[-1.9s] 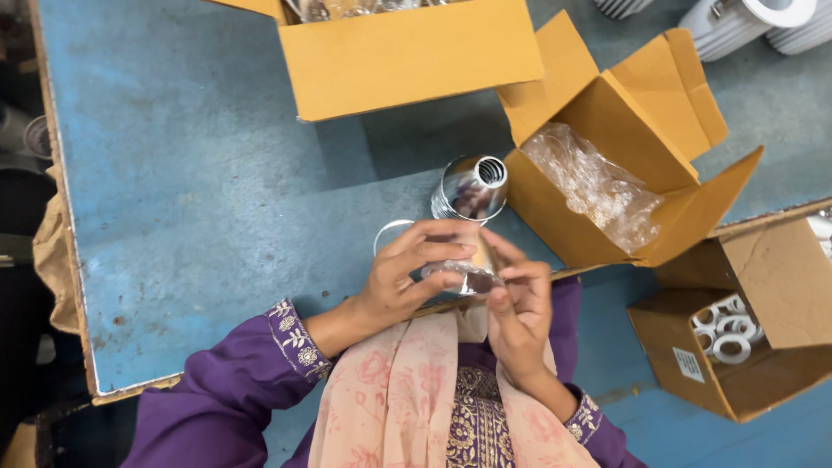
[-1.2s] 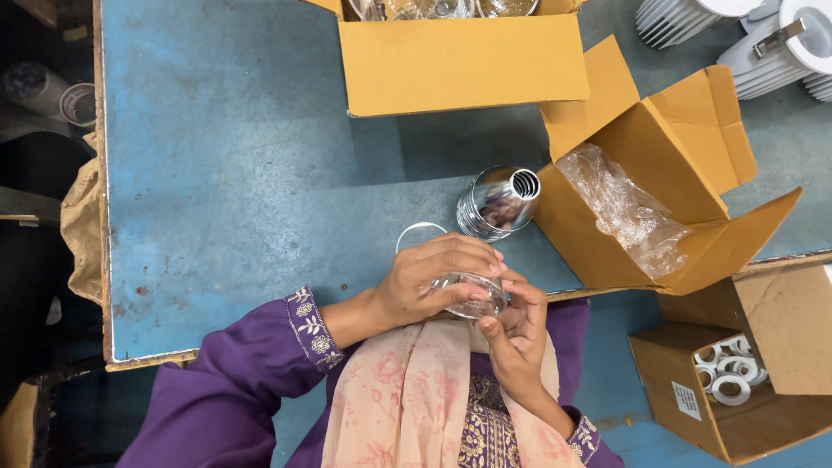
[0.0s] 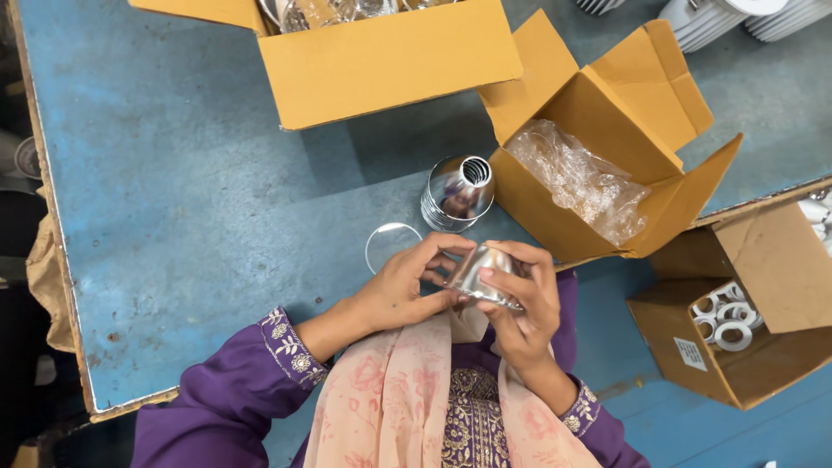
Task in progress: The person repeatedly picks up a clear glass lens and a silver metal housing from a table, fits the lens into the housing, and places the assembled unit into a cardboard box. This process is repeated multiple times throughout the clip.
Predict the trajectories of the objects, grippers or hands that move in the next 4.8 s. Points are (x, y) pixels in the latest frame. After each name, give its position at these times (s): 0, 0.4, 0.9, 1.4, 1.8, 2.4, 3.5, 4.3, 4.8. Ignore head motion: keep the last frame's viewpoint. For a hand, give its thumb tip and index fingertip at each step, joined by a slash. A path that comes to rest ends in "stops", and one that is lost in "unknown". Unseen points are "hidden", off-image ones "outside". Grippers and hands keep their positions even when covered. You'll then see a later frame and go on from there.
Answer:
silver metal housing with lens: (486, 276) (473, 281) (399, 130) outside hidden hidden hidden hidden hidden
clear glass lens: (394, 248) (394, 248) (394, 248) (394, 248) (394, 248) (380, 219) (408, 191) (430, 220) (436, 223)
silver metal housing: (463, 186) (463, 186) (463, 186) (463, 186) (463, 186) (463, 186) (477, 199) (457, 219) (462, 220)
left hand: (458, 300)/(469, 247) (456, 301)/(474, 240) (380, 158)/(364, 91) unknown
right hand: (478, 301)/(489, 269) (461, 308)/(472, 276) (500, 295)/(516, 242) (514, 307)/(514, 283) (525, 302)/(522, 286) (510, 277)/(513, 259) (497, 235)/(508, 225) (474, 253)/(484, 243) (477, 252)/(488, 241)

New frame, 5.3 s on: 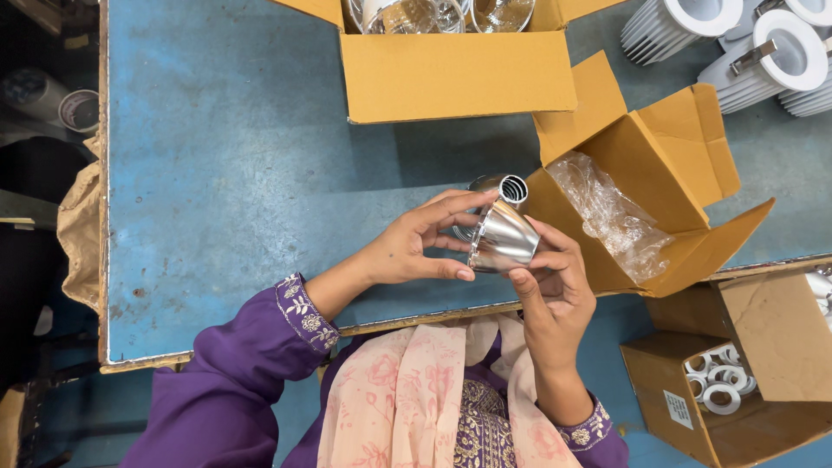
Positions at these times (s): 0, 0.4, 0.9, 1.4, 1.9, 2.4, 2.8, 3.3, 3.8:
clear glass lens: (476, 238) (476, 238) (477, 239) (476, 239) (477, 267) (501, 294) (506, 297) (461, 272) (463, 272)
silver metal housing: (504, 238) (503, 238) (503, 240) (501, 241) (482, 260) (505, 282) (507, 283) (465, 265) (464, 268)
left hand: (468, 278)/(490, 196) (468, 279)/(491, 200) (468, 280)/(491, 202) (467, 281)/(491, 203) (480, 301)/(508, 267) (483, 303)/(497, 253) (486, 303)/(499, 257) (469, 271)/(474, 245) (469, 258)/(473, 241)
right hand: (515, 271)/(527, 268) (515, 269)/(527, 267) (515, 270)/(526, 267) (514, 271)/(524, 266) (481, 274)/(511, 234) (510, 307)/(520, 280) (524, 301)/(530, 277) (483, 291)/(498, 259) (487, 291)/(500, 259)

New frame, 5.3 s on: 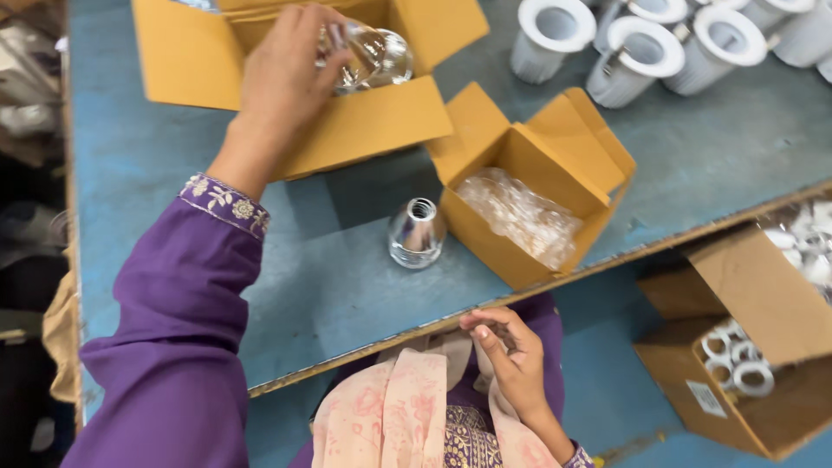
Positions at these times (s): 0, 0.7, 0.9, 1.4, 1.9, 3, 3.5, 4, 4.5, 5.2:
silver metal housing: (417, 229) (424, 228) (425, 204) (522, 340) (532, 359) (487, 370) (508, 314) (506, 317) stops
left hand: (350, 57)/(335, 16) (424, 261)/(434, 190) (418, 244)/(420, 184) (481, 283)/(480, 269) (498, 205)/(499, 200) (455, 349)/(492, 291) (470, 351)/(493, 278) (473, 351)/(497, 288) (475, 354)/(498, 296) (477, 353)/(496, 298)
right hand: (479, 331)/(475, 316) (493, 315)/(486, 307) (494, 321)/(496, 300) (539, 379)/(537, 303) (572, 394)/(540, 320) (538, 368)/(495, 298) (511, 344)/(525, 287) (486, 350)/(521, 294) (492, 348)/(520, 294) (493, 351)/(513, 292)

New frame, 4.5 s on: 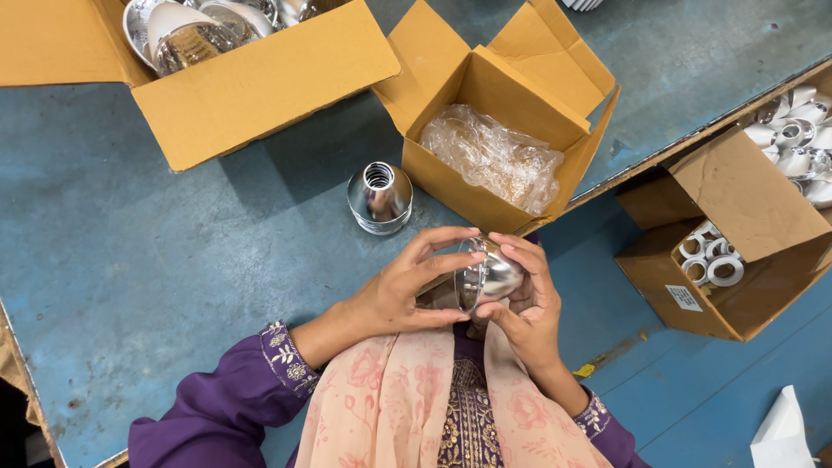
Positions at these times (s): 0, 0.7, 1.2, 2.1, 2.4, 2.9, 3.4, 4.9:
clear glass lens: (465, 277) (467, 277) (489, 273) (480, 281) (450, 278) (455, 285) (482, 268) (450, 261)
silver metal housing: (491, 274) (486, 277) (491, 272) (480, 271) (453, 274) (456, 282) (485, 253) (451, 256)
left hand: (462, 319)/(478, 257) (464, 318)/(477, 260) (472, 300)/(471, 229) (464, 282)/(466, 245) (453, 281)/(456, 252) (450, 292)/(454, 259) (451, 272)/(449, 239) (458, 278)/(445, 225)
right hand: (479, 311)/(503, 247) (480, 316)/(495, 246) (494, 276)/(510, 240) (491, 276)/(493, 263) (472, 285)/(481, 262) (479, 294)/(482, 264) (490, 273)/(512, 233) (476, 261)/(468, 232)

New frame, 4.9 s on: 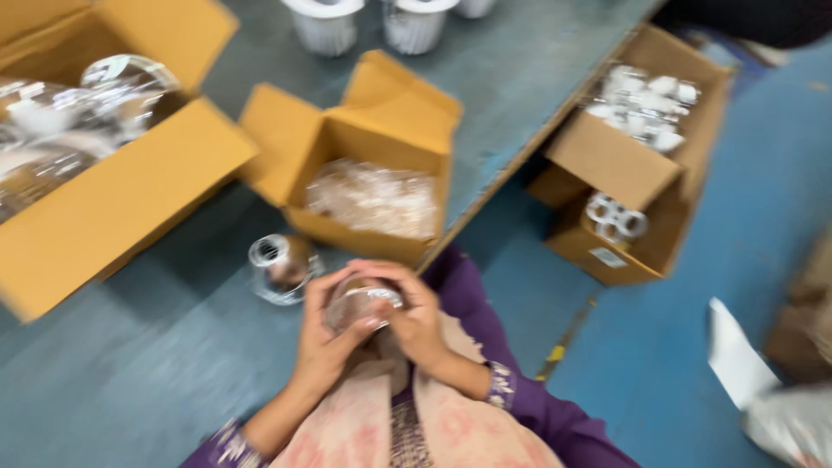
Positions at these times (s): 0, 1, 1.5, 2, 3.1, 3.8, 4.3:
clear glass lens: (364, 308) (353, 330) (202, 225) (4, 89) (60, 86) stops
silver metal housing: (364, 303) (347, 312) (215, 187) (8, 96) (60, 90) stops
silver metal housing: (282, 265) (282, 265) (282, 265) (282, 265) (397, 329) (456, 302) (433, 302)
left hand: (373, 322)/(347, 276) (384, 325)/(345, 288) (231, 224)/(176, 174) (90, 91)/(48, 45) (357, 300)/(404, 316) (328, 223)/(332, 184) (328, 220)/(352, 153)
right hand: (374, 302)/(363, 278) (379, 321)/(376, 307) (429, 298)/(413, 264) (410, 313)/(400, 305) (393, 386)/(405, 279) (454, 334)/(462, 271) (431, 342)/(443, 268)

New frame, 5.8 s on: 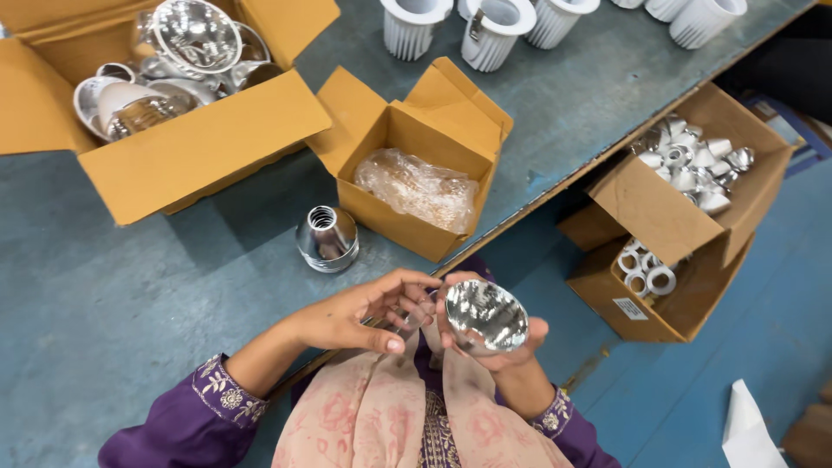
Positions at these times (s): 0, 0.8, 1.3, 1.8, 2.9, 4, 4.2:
silver metal housing: (485, 316) (455, 281) (456, 286) (455, 287) (436, 291) (436, 282) (400, 282)
clear glass lens: (413, 316) (431, 281) (434, 285) (433, 285) (436, 292) (439, 282) (408, 282)
left hand: (400, 344)/(435, 281) (438, 316)/(452, 247) (440, 320)/(453, 252) (441, 320)/(455, 250) (440, 319)/(456, 267) (425, 289)/(424, 253) (403, 267)/(411, 251)
right hand: (553, 325)/(450, 276) (433, 328)/(471, 260) (423, 325)/(464, 265) (427, 320)/(465, 263) (425, 295)/(438, 256) (452, 272)/(455, 255) (434, 286)/(443, 272)

